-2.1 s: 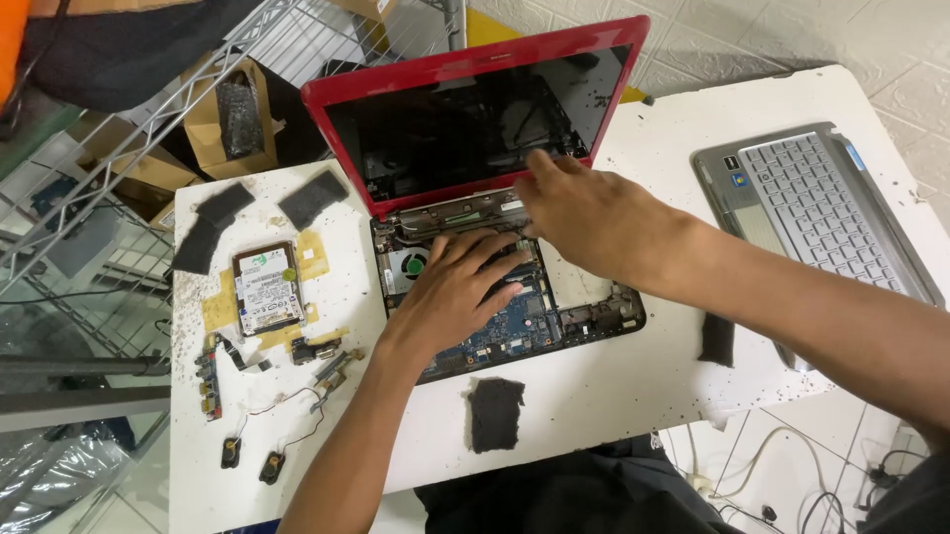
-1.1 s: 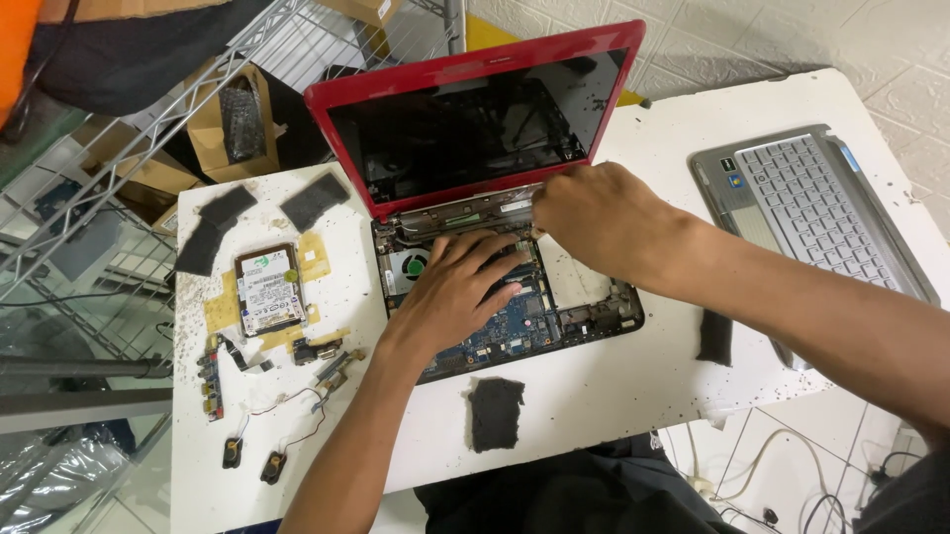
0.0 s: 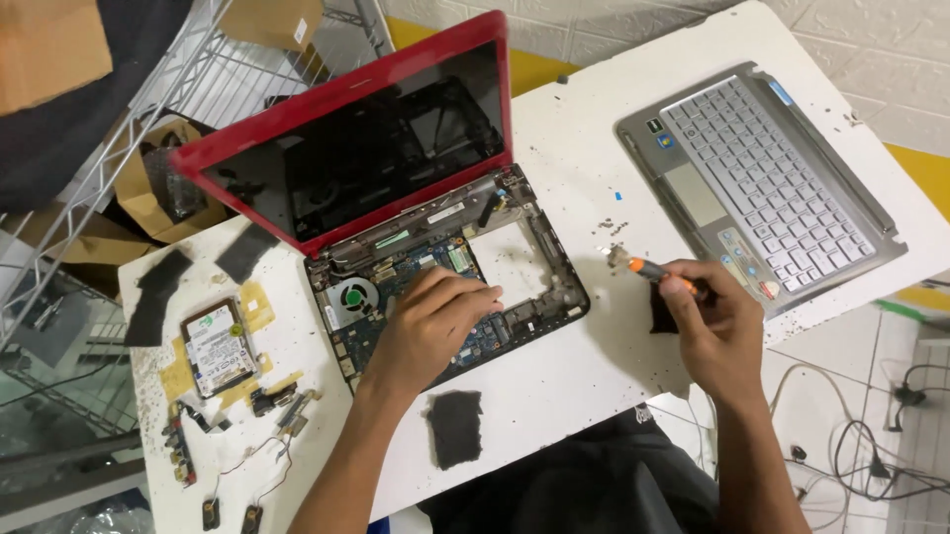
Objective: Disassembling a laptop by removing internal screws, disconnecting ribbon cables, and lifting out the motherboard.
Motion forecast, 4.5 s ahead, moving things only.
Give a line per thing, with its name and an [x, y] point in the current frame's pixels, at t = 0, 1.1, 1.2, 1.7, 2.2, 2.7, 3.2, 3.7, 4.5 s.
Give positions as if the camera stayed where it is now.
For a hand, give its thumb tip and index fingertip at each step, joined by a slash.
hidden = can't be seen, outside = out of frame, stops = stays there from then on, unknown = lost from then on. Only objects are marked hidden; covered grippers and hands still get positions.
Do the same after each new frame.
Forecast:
orange and black screwdriver: [653, 271] [606, 263] [554, 264] [481, 249] [452, 244] hidden hidden hidden hidden
left hand: [498, 304]/[503, 300] [434, 256]/[445, 248] [431, 271]/[436, 264] [428, 288]/[426, 276] [430, 286]/[425, 277] [429, 287]/[427, 276] [429, 287]/[428, 277] stops
right hand: [665, 281]/[664, 268] [606, 261]/[596, 254] [554, 262]/[547, 254] [484, 247]/[481, 247] [443, 262]/[452, 224] [452, 239]/[460, 243] [467, 245]/[468, 240] [478, 236]/[465, 251] [480, 242]/[475, 246]

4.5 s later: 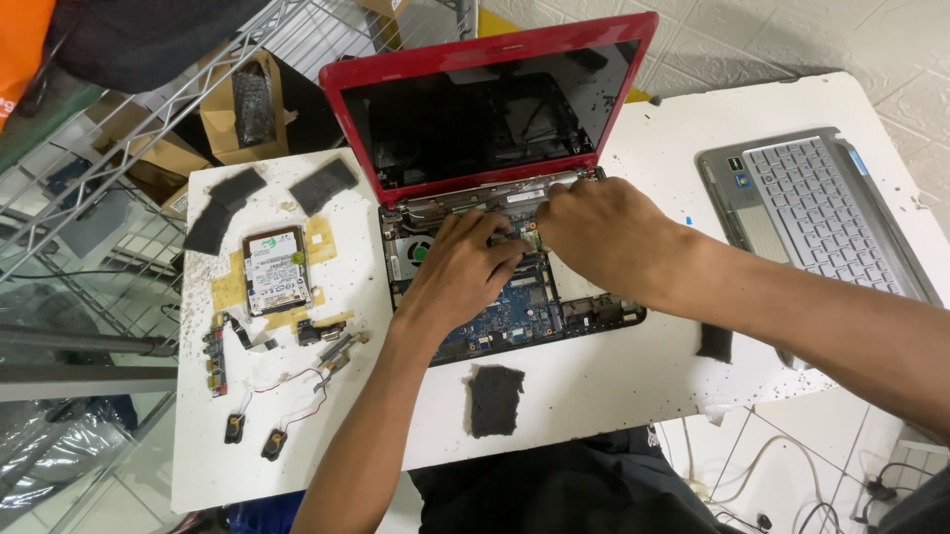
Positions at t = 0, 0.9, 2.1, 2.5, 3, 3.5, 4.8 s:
orange and black screwdriver: hidden hidden [622, 247] [722, 277] [802, 265] [805, 269] [650, 280]
small green wireless card: [530, 242] [530, 242] [530, 242] [530, 242] [530, 242] [527, 242] [534, 334]
left hand: [517, 255]/[522, 253] [520, 253]/[515, 258] [560, 269]/[562, 248] [623, 285]/[628, 277] [693, 256]/[682, 264] [552, 248]/[555, 233] [553, 350]/[542, 321]
right hand: [585, 223]/[576, 227] [568, 222]/[545, 226] [639, 254]/[646, 245] [732, 290]/[727, 273] [816, 275]/[804, 274] [824, 285]/[810, 287] [667, 293]/[658, 286]

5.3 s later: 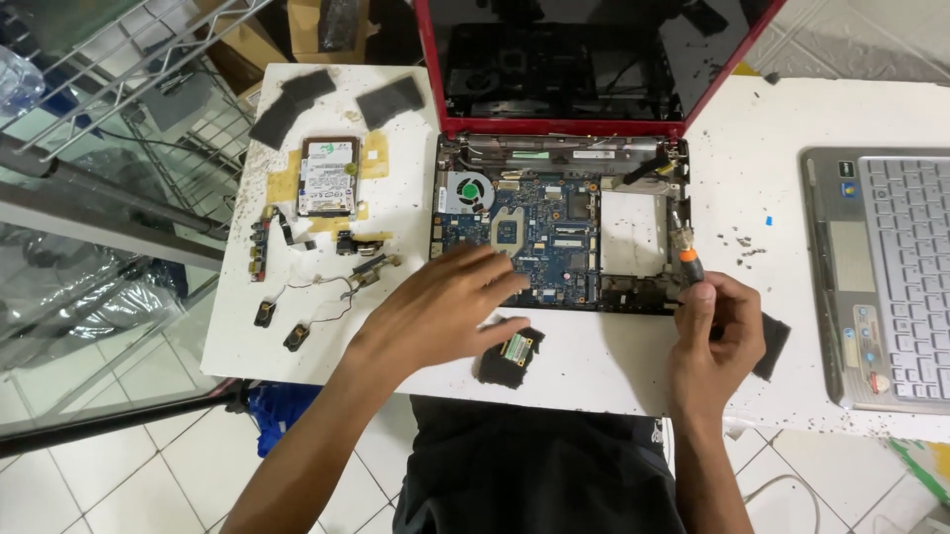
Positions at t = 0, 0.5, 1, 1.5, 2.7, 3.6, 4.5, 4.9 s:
orange and black screwdriver: [692, 264] [693, 259] [683, 255] [683, 254] [696, 255] [633, 246] [628, 248] [623, 248]
left hand: [525, 327]/[524, 287] [585, 276]/[584, 220] [591, 303]/[582, 221] [588, 314]/[587, 222] [598, 315]/[610, 192] [582, 305]/[619, 189] [455, 162]/[440, 169] [451, 162]/[430, 163]
right hand: [709, 280]/[700, 275] [709, 276]/[700, 271] [695, 276]/[691, 268] [694, 278]/[691, 269] [712, 279]/[702, 271] [593, 265]/[606, 276] stops

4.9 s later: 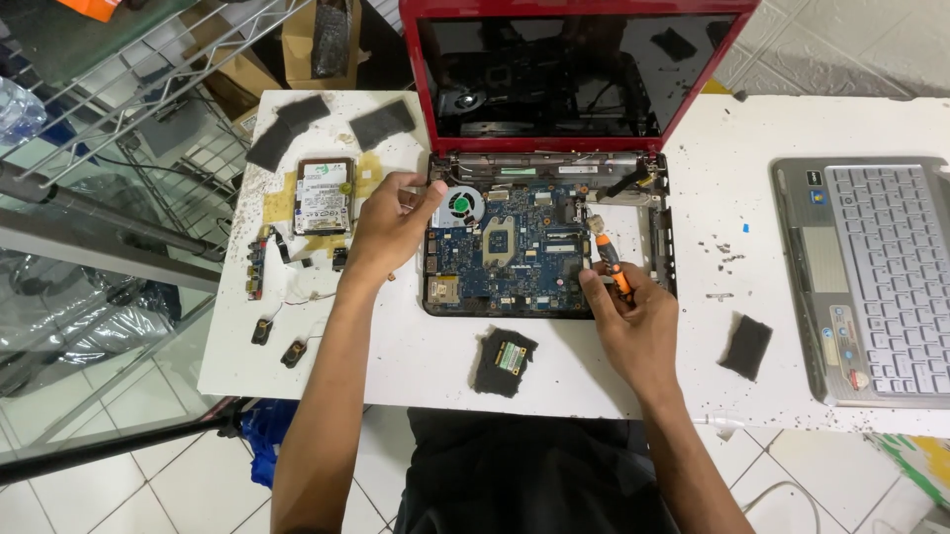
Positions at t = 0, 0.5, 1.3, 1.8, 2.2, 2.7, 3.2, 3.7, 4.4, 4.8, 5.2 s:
orange and black screwdriver: [610, 258] [599, 259] [609, 263] [604, 259] [591, 286] [527, 303] [530, 292] [521, 297] [611, 301] [595, 294] [541, 308]
left hand: [443, 180]/[423, 181] [428, 188]/[421, 191] [424, 179]/[433, 185] [465, 179]/[462, 180] [453, 175]/[464, 181] [448, 168]/[461, 177] stops
right hand: [581, 278]/[589, 286] [585, 280]/[585, 294] [584, 279]/[585, 290] [581, 276]/[585, 283] [577, 294]/[581, 304] [526, 307]/[517, 296] [524, 301]/[531, 290] [521, 306]/[528, 307] [596, 313]/[609, 293] [583, 287]/[569, 300] [519, 305]/[528, 301]

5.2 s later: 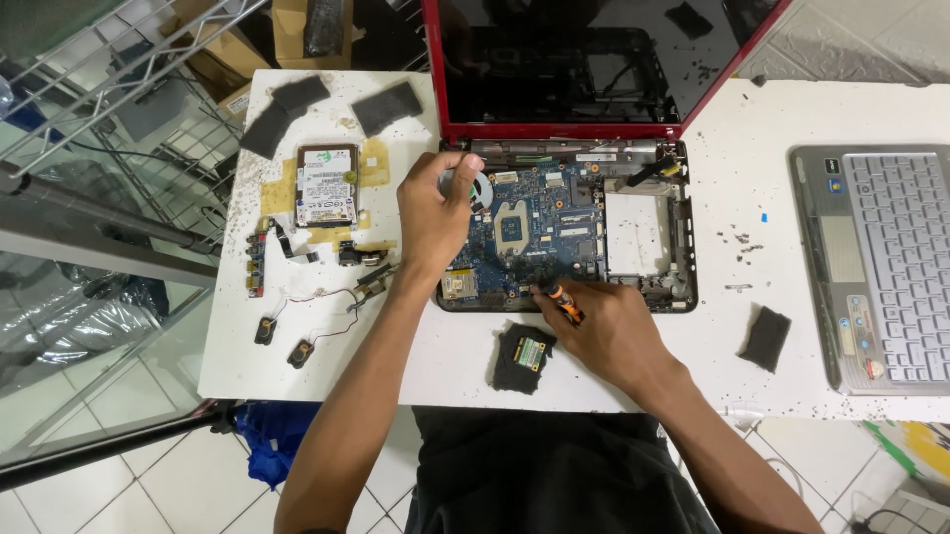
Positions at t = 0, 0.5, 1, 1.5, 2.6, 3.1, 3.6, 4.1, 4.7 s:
right hand: [543, 301]/[551, 297] [544, 302]/[559, 294] [545, 299]/[551, 282] [548, 296]/[555, 292] [560, 299]/[564, 283] [553, 298]/[559, 303] [562, 302]/[565, 291] [560, 303]/[563, 295] [534, 313]/[551, 303]

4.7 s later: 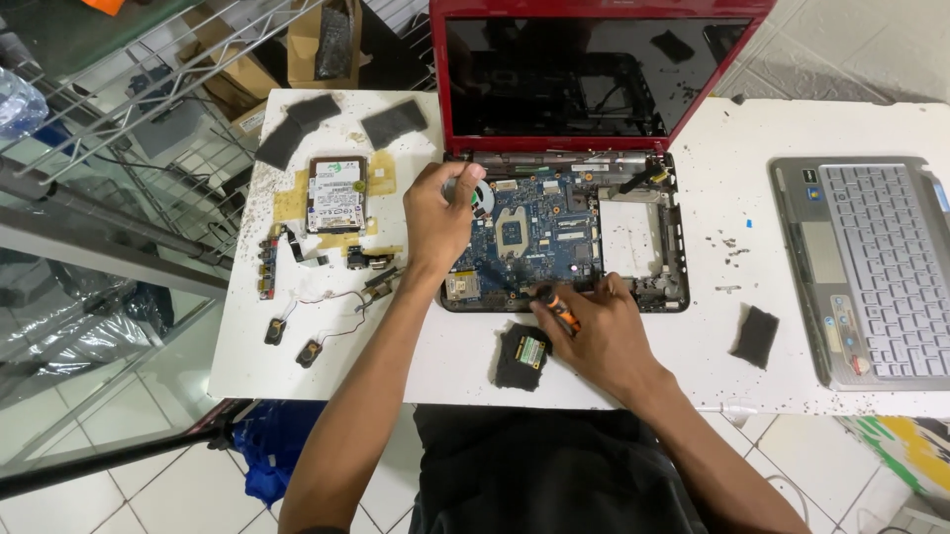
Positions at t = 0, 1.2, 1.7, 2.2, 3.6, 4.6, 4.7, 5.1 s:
orange and black screwdriver: [564, 314] [587, 321] [614, 331] [742, 298] [661, 269] [655, 259] [635, 263] [626, 266]
blue motherboard with fan: [521, 237] [521, 236] [523, 234] [519, 209] [466, 198] [496, 220] [500, 228] [508, 233]
left hand: [477, 166]/[484, 172] [481, 164]/[488, 171] [477, 161]/[486, 169] [446, 142]/[459, 150] [425, 143]/[433, 160] [452, 145]/[457, 172] [462, 150]/[465, 172] [426, 139]/[463, 176]
right hand: [535, 307]/[550, 299] [568, 311]/[568, 307] [579, 329]/[604, 341] [723, 268]/[675, 291] [632, 256]/[624, 289] [628, 237]/[601, 256] [618, 244]/[585, 265] [599, 252]/[589, 283]

